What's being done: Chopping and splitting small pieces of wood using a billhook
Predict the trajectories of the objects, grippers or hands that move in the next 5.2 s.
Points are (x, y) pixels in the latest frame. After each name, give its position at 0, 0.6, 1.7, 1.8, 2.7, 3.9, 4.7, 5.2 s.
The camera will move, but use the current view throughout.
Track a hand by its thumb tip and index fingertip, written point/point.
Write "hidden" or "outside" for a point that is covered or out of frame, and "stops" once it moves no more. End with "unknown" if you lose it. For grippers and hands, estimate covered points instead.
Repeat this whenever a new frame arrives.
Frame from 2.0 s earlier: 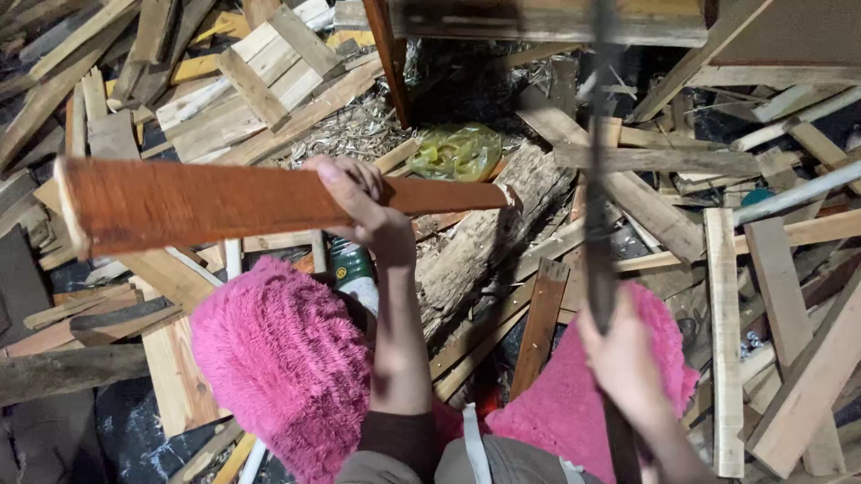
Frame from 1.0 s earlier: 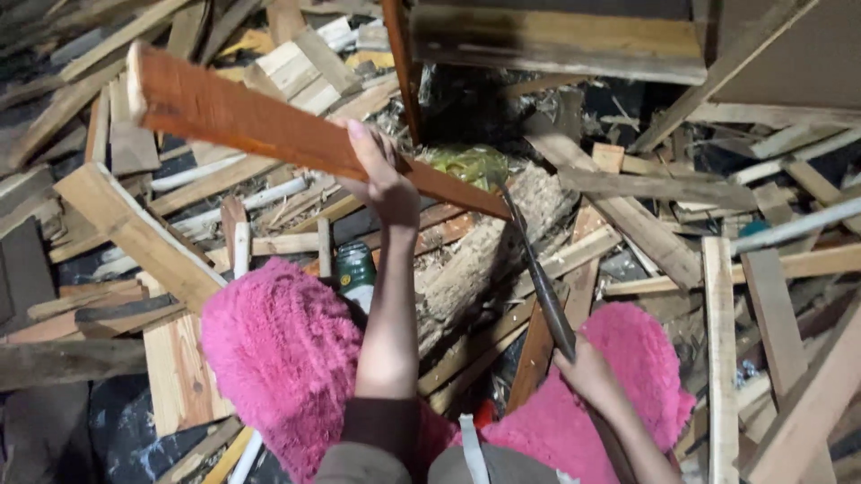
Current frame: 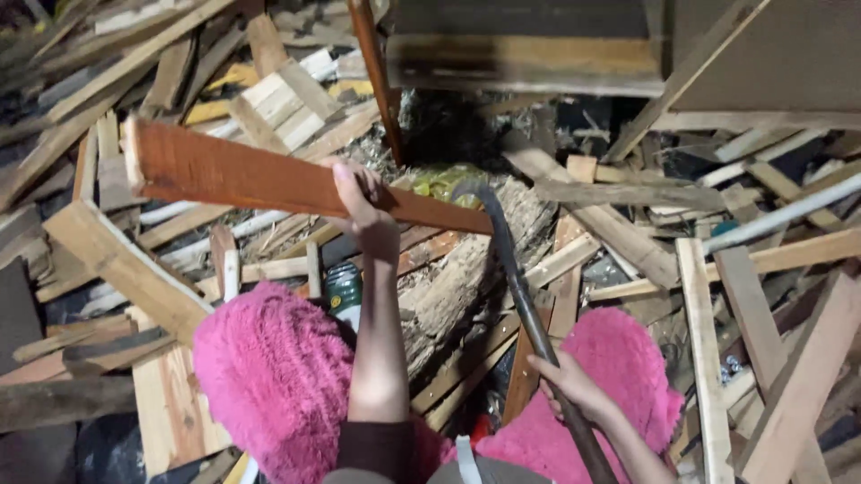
reddish-brown wooden plank: (309, 188) (317, 188) (301, 226) (300, 218) (295, 219) (326, 176) (336, 138) (365, 122)
long-handled metal billhook: (531, 323) (549, 313) (541, 326) (538, 324) (614, 273) (537, 314) (534, 315) (532, 321)
left hand: (341, 168)/(361, 183) (353, 161)/(361, 168) (262, 231)/(298, 216) (278, 212)/(312, 210) (299, 195)/(307, 188) (359, 158)/(361, 152) (363, 122)/(380, 136) (371, 93)/(358, 77)
right hand: (533, 359)/(543, 366) (557, 354)/(569, 342) (541, 368)/(540, 365) (540, 369)/(544, 376) (589, 330)/(598, 328) (541, 358)/(548, 368) (534, 350)/(538, 356) (527, 349)/(532, 361)

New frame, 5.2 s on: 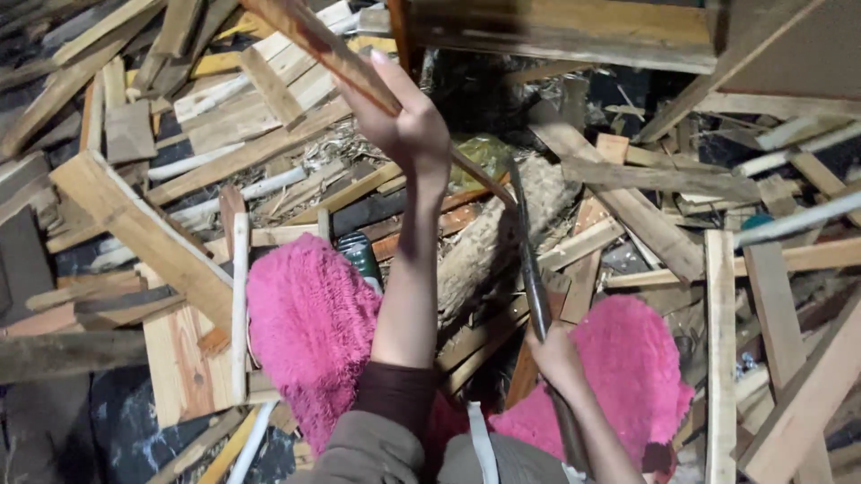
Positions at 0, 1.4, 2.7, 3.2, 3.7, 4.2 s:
reddish-brown wooden plank: (377, 91) (316, 119) (334, 145) (312, 146) (302, 163) (303, 165)
long-handled metal billhook: (538, 304) (565, 285) (552, 313) (617, 246) (573, 284) (541, 304)
left hand: (384, 60)/(371, 43) (352, 96)/(334, 58) (367, 127)/(376, 121) (335, 130)/(299, 128) (310, 143)/(276, 147) (319, 132)/(278, 145)
right hand: (533, 332)/(537, 344) (560, 326)/(567, 316) (553, 351)/(555, 350) (590, 315)/(609, 312) (574, 334)/(578, 316) (536, 336)/(544, 356)

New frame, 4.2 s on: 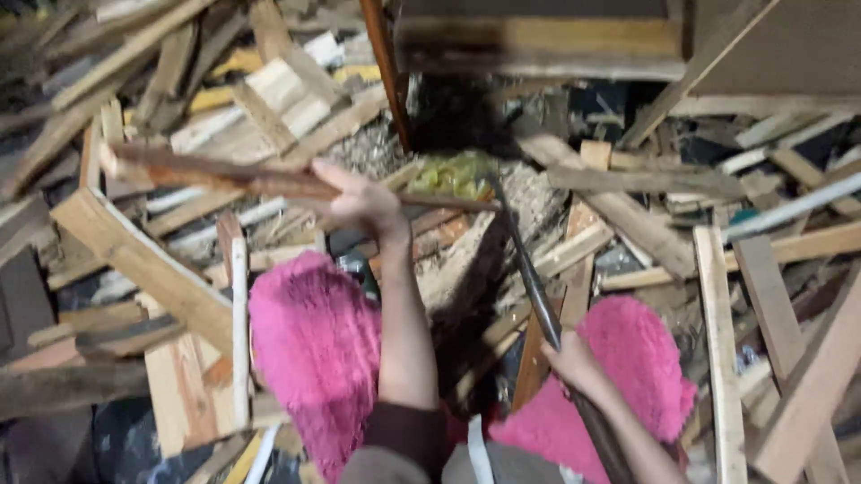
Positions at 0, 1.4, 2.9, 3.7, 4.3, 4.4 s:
reddish-brown wooden plank: (303, 186) (304, 215) (305, 162) (483, 305) stops
long-handled metal billhook: (545, 312) (619, 268) (691, 321) (689, 344) stops
left hand: (317, 153)/(278, 168) (294, 218)/(318, 167) (382, 214)/(370, 188) (502, 258)/(483, 249) (474, 275)/(466, 277) (480, 272)/(472, 271)
right hand: (541, 344)/(550, 363) (598, 302)/(602, 314) (663, 375)/(678, 340) (565, 406)/(560, 413) (525, 406)/(540, 370) (529, 410)/(544, 369)

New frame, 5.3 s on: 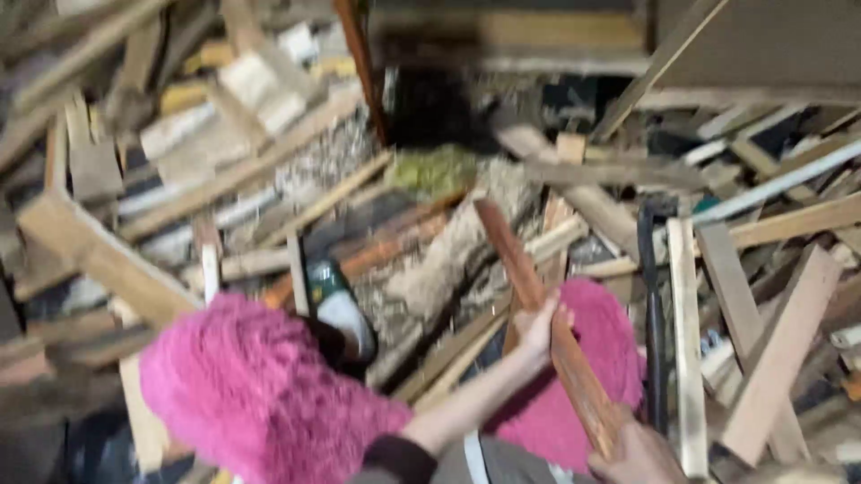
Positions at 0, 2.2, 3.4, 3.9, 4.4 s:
reddish-brown wooden plank: (552, 329) (558, 305) (618, 271) (678, 332) (857, 196)
left hand: (555, 292)/(558, 302) (511, 246)/(523, 219) (555, 260)/(601, 241) (589, 327)/(606, 255) (552, 258)/(595, 290)
right hand: (595, 454)/(611, 416) (627, 480)/(641, 445) (645, 321)/(658, 292) (660, 294)/(701, 281) (781, 180)/(817, 143)

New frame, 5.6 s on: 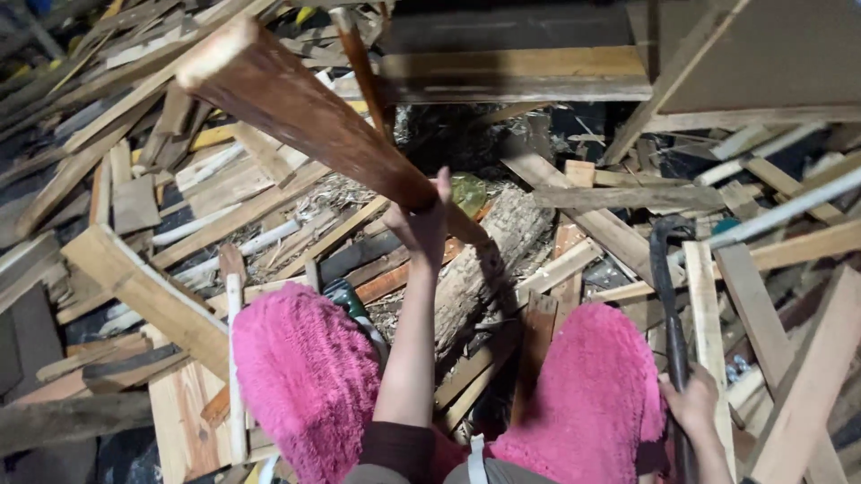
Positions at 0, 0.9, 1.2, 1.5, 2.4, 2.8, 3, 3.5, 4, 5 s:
reddish-brown wooden plank: (370, 159) (324, 217) (304, 217) (307, 223) (292, 246) (296, 247) (293, 251) (320, 265) (326, 187) (307, 187)
long-handled metal billhook: (677, 347) (523, 351) (552, 300) (512, 328) (556, 288) (534, 322) (572, 273) (533, 331) (532, 338) (557, 311)
left hand: (440, 176)/(437, 183) (410, 200)/(406, 213) (402, 198)/(400, 216) (418, 203)/(398, 202) (366, 229)/(386, 224) (386, 233)/(402, 228) (387, 228)/(399, 233) (410, 230)/(414, 246) (411, 192)/(415, 191) (377, 187)/(389, 199)
right hand: (666, 385)/(686, 370) (518, 387)/(523, 363) (532, 349)/(542, 333) (505, 353)/(506, 345) (551, 358)/(569, 325) (543, 369)/(548, 337) (565, 338)/(580, 319) (529, 354)/(533, 339) (543, 370)/(543, 356) (558, 356)/(572, 309)

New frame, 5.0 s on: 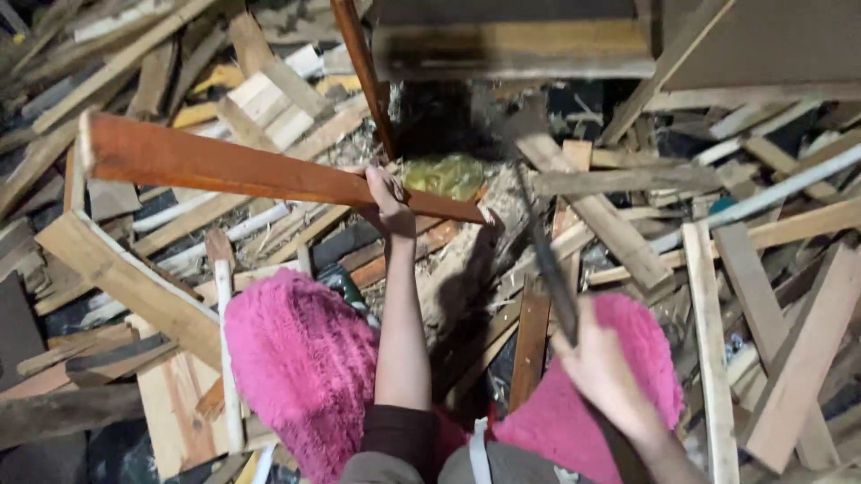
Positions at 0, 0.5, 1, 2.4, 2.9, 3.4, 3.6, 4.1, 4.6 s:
reddish-brown wooden plank: (296, 179) (291, 175) (283, 196) (292, 232) (295, 249) (296, 248) (284, 245) (289, 252) (283, 245)
long-handled metal billhook: (558, 293) (527, 313) (563, 284) (535, 318) (555, 305) (547, 306) (611, 248) (539, 319) (638, 242)
left hand: (369, 175)/(382, 187) (377, 168)/(394, 185) (370, 182)/(374, 182) (367, 205)/(385, 202) (379, 210)/(388, 219) (372, 211)/(379, 223) (359, 209)/(370, 218) (367, 203)/(376, 218) (347, 201)/(367, 208)
right hand: (561, 338)/(572, 291) (522, 345)/(531, 339) (554, 320)/(570, 301) (533, 340)/(536, 336) (552, 327)/(565, 321) (542, 331)/(544, 330) (588, 291)/(601, 281) (534, 331)/(540, 341) (603, 261)/(622, 244)

